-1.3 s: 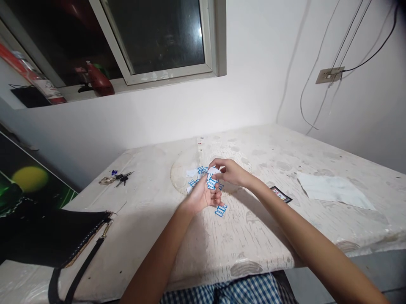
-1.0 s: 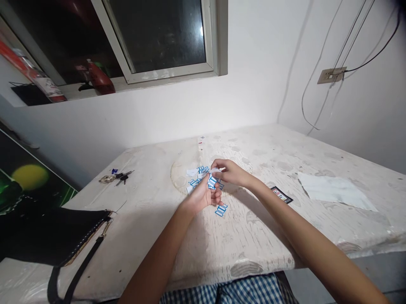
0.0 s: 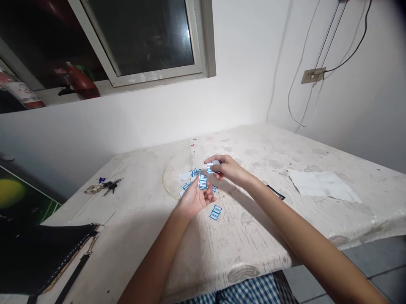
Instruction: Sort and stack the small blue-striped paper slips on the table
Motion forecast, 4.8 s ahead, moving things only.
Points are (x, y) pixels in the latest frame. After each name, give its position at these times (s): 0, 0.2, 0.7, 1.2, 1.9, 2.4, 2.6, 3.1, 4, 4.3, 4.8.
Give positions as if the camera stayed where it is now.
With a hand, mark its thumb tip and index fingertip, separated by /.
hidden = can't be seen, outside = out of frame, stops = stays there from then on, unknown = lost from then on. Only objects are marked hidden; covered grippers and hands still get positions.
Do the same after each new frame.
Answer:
blue-striped paper slip: (210, 168) (204, 178) hidden hidden hidden hidden hidden hidden hidden hidden hidden
right hand: (211, 170)/(203, 165) (204, 176)/(201, 172) (211, 174)/(200, 171) (209, 169)/(201, 164) (205, 178)/(200, 178) (205, 181)/(201, 183) (207, 174)/(201, 176) (203, 181)/(201, 188) (206, 179)/(201, 172) (205, 176)/(201, 172) (217, 170)/(208, 155)

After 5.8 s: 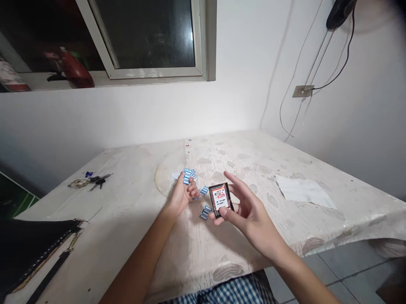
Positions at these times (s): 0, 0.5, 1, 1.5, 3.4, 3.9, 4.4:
black packet with red and white label: (221, 199) (206, 209) (204, 210) (233, 207) (263, 201) stops
right hand: (222, 207)/(222, 175) (203, 219)/(201, 190) (204, 227)/(201, 188) (231, 215)/(227, 195) unknown

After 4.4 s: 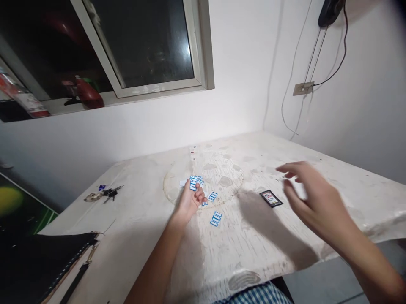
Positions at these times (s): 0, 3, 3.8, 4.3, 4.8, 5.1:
stack of blue-striped paper slips: (193, 183) (193, 184) (202, 182) (204, 186) (207, 188) (194, 180)
left hand: (191, 178)/(198, 186) (188, 179)/(196, 188) (198, 179)/(208, 189) (199, 180)/(207, 192) (207, 186)/(211, 193) (199, 185)/(202, 185)

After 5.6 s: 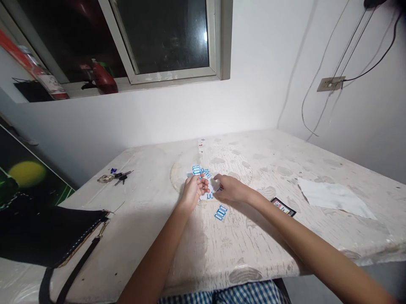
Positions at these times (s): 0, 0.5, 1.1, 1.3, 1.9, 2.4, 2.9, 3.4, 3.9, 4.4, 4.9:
stack of blue-striped paper slips: (196, 171) (197, 171) (204, 175) (207, 177) (209, 180) (198, 173) (195, 174) (196, 173) (197, 172) (203, 174) (206, 176)
blue-striped paper slip: (221, 213) (221, 213) (221, 213) (221, 213) (221, 213) (221, 213) (222, 215) (220, 212) (214, 191) (208, 172) hidden
blue-striped paper slip: (219, 191) (220, 192) (215, 169) (208, 175) hidden hidden hidden hidden hidden hidden hidden
left hand: (202, 176)/(204, 176) (202, 177)/(204, 176) (209, 180)/(210, 181) (211, 183)/(212, 185) (210, 180)/(216, 188) (200, 177)/(205, 177) (197, 177)/(201, 176) (198, 177)/(201, 176) (199, 176)/(202, 176) (206, 179)/(209, 186) (209, 182)/(211, 190)
right hand: (216, 196)/(214, 182) (219, 195)/(220, 196) (218, 172)/(215, 174) (213, 183)/(211, 183) (216, 186)/(209, 185) (219, 195)/(207, 186) (223, 218)/(220, 216) (220, 218)/(220, 214) (222, 197)/(221, 200) (214, 180)/(213, 182) (213, 185)/(212, 184)

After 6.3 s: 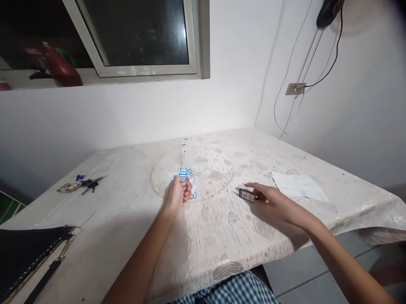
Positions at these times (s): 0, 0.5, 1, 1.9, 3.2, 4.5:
black packet with red and white label: (247, 195) (210, 228) (216, 246) (216, 216) (225, 258) (223, 264)
right hand: (255, 200)/(244, 188) (214, 212)/(201, 188) (227, 237)/(207, 231) (212, 213)/(210, 203) (225, 265)/(210, 270) (223, 273)/(207, 257)

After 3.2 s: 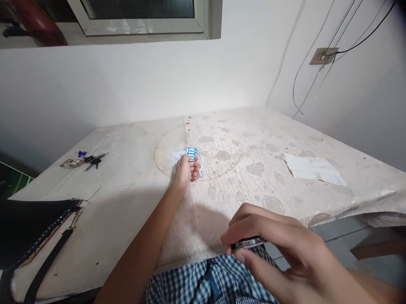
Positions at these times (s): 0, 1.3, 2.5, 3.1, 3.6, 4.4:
stack of blue-striped paper slips: (191, 155) (191, 155) (192, 154) (198, 155) (202, 160) (191, 153)
black packet with red and white label: (248, 243) (243, 249) (257, 206) (276, 180) stops
left hand: (193, 158)/(197, 160) (192, 158)/(197, 160) (193, 158)/(197, 160) (198, 160)/(202, 163) (198, 155)/(206, 168) (194, 158)/(197, 159)
right hand: (241, 247)/(226, 252) (238, 253)/(220, 237) (255, 199)/(244, 194) (222, 159)/(216, 150) (204, 160)/(196, 155) (204, 158)/(198, 143)

